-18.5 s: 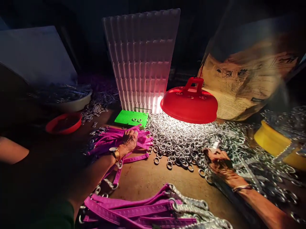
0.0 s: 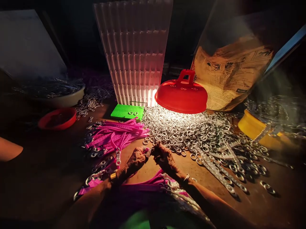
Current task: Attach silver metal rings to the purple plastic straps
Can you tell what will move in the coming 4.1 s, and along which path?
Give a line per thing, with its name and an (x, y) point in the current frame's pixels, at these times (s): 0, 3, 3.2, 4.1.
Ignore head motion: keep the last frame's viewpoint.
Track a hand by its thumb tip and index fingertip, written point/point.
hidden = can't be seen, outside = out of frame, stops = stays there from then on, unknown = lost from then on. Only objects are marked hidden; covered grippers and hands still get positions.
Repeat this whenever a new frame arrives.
purple plastic strap: (146, 153) (144, 195) (144, 190) (159, 185)
silver strap with metal ring: (152, 152) (152, 196) (152, 192) (166, 168)
left hand: (154, 152)/(150, 156) (159, 203)/(150, 211) (155, 191)/(149, 203) (158, 182)/(158, 195)
right hand: (155, 153)/(155, 152) (156, 212)/(157, 212) (155, 197)/(159, 205) (160, 172)/(162, 182)

